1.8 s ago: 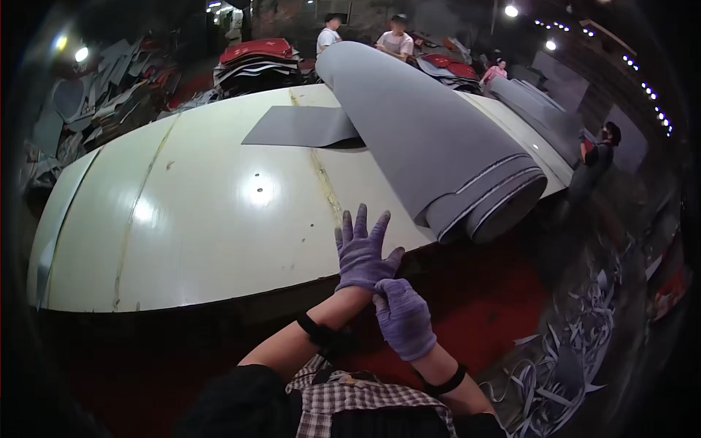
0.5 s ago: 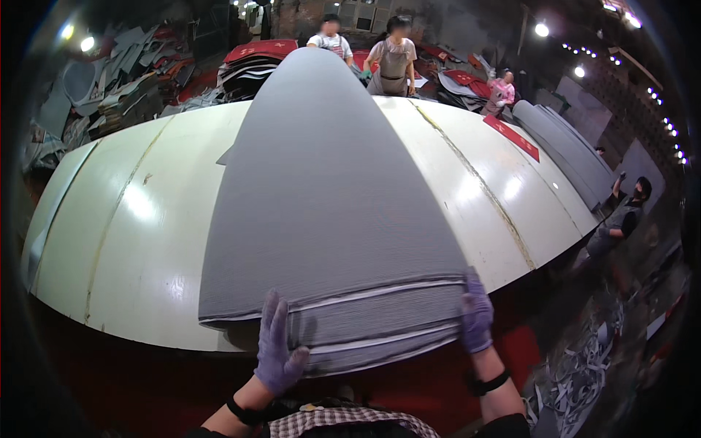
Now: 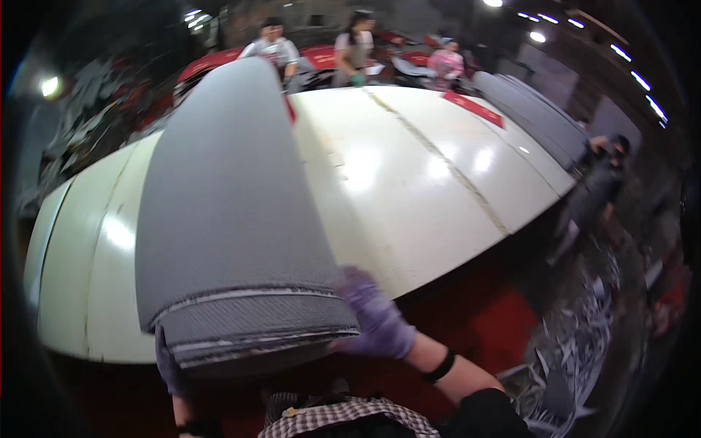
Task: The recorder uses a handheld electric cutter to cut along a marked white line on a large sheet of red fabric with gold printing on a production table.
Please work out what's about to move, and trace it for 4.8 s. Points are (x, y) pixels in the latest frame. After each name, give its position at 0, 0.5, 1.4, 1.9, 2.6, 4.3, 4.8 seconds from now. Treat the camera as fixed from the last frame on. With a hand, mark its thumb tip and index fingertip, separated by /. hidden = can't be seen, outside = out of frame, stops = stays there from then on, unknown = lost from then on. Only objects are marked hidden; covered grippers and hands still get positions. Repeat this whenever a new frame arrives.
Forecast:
large gray-backed roll of red printed fabric: (235, 208) (164, 244) (106, 263) (101, 263) (101, 249) stops
left hand: (162, 348)/(161, 328) (148, 403)/(144, 395) unknown
right hand: (332, 344)/(334, 281) (198, 348)/(173, 305) (97, 337)/(77, 305) (94, 347)/(74, 324) unknown

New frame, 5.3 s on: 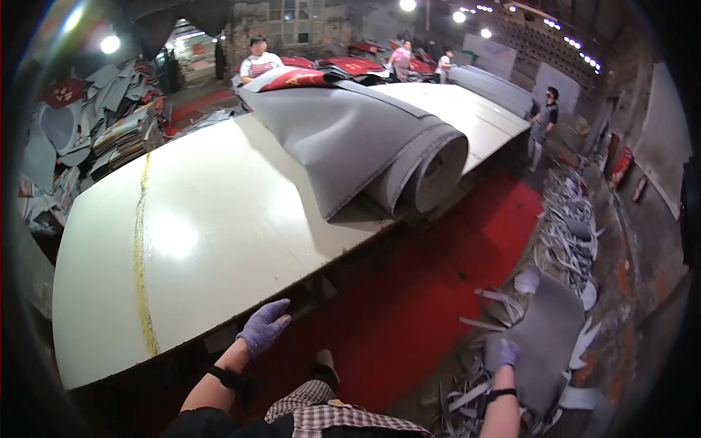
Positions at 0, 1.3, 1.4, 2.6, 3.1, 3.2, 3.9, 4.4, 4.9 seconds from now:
large gray-backed roll of red printed fabric: (361, 137) (361, 148) (362, 149) (310, 161) (292, 172) (289, 169) (266, 176) (227, 202) (203, 217)
left hand: (289, 319)/(288, 303) (422, 174)/(410, 165) (415, 180)/(402, 170) (351, 228)/(318, 222) (337, 208)/(316, 208) (338, 216)/(316, 213) (287, 303)/(271, 293) (235, 268)/(208, 260) (182, 290)/(178, 284)
right hand: (510, 341)/(512, 340) (446, 141)/(440, 151) (445, 140)/(439, 149) (412, 152)/(406, 132) (383, 176)/(375, 157) (380, 175)/(373, 156) (298, 219)/(272, 215) (335, 232)/(319, 205) (254, 252)/(241, 218)

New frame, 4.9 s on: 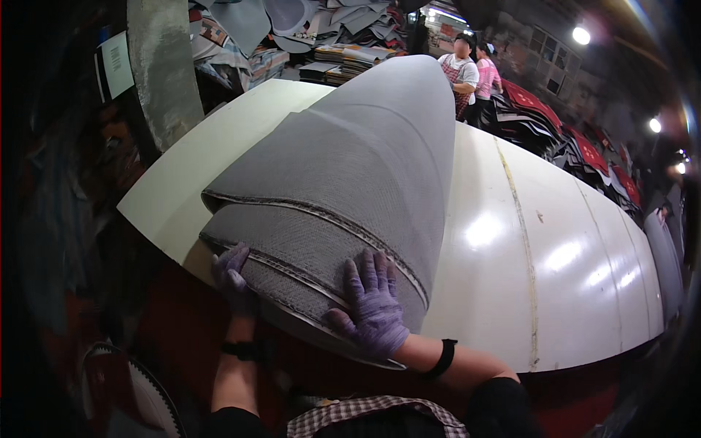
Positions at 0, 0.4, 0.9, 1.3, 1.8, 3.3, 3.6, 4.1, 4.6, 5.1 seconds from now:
large gray-backed roll of red printed fabric: (340, 197) (307, 182) (245, 168) (212, 153) (191, 141) (199, 132) (203, 134) (197, 137) (196, 142) (218, 127)
left hand: (234, 271)/(245, 252) (191, 262)/(199, 258) (195, 251)/(189, 223) (141, 220)/(145, 204) (105, 207)/(102, 202) (140, 207)/(137, 190) (139, 201)/(133, 186) (136, 199)/(131, 186) (136, 197)/(132, 182) (125, 195)/(129, 181)
right hand: (331, 312)/(354, 261) (188, 258)/(189, 234) (261, 304)/(266, 262) (174, 251)/(185, 211) (156, 220)/(160, 200) (315, 259)/(344, 265) (236, 175)/(264, 151) (210, 162)/(223, 141) (211, 146)/(226, 134) (225, 142)/(232, 147)

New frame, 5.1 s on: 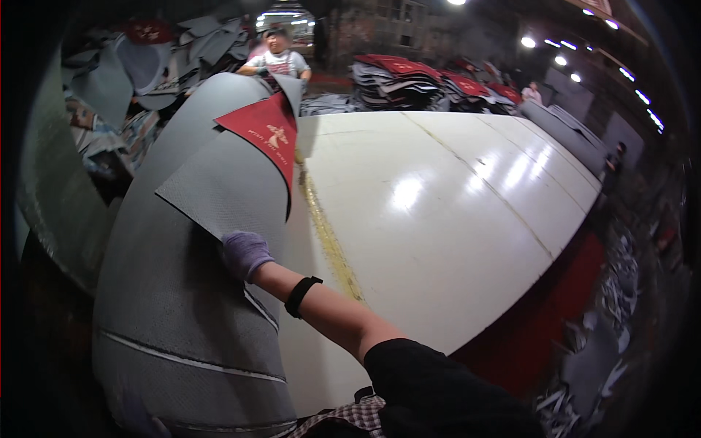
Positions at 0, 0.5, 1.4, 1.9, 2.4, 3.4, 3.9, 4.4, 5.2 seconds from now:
large gray-backed roll of red printed fabric: (197, 235) (178, 252) (164, 238) (161, 242) (140, 258) (376, 182) stops
left hand: (152, 412)/(133, 385) (157, 420)/(141, 394) (151, 430)/(121, 395) unknown
right hand: (223, 251)/(232, 251) (227, 258)/(232, 259) (168, 299)/(178, 279) (175, 330)/(177, 290) (104, 319)/(107, 286) (383, 356)/(383, 346) (480, 382)/(477, 379) (503, 395)/(500, 393) (510, 358)/(508, 358)

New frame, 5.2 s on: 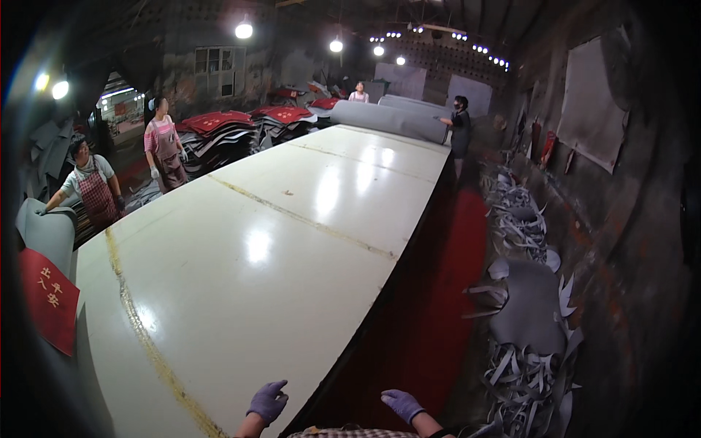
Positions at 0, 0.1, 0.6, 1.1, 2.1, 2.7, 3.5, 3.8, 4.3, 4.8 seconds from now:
left hand: (287, 397)/(284, 383) (293, 395)/(277, 373) (265, 355)/(212, 337) (347, 378)/(331, 364) (289, 414)/(285, 402) (360, 405)/(350, 404) (359, 410)/(350, 406) (365, 409)/(352, 401) (345, 416)/(347, 402) (339, 419)/(335, 406)
right hand: (381, 398)/(382, 395) (387, 388)/(392, 379) (468, 289)/(501, 247) (487, 259)/(500, 230) (383, 388)/(376, 369) (387, 403)/(383, 397) (381, 410)/(378, 403) (383, 406)/(380, 402) (380, 390)/(375, 374) (365, 388)/(359, 371)

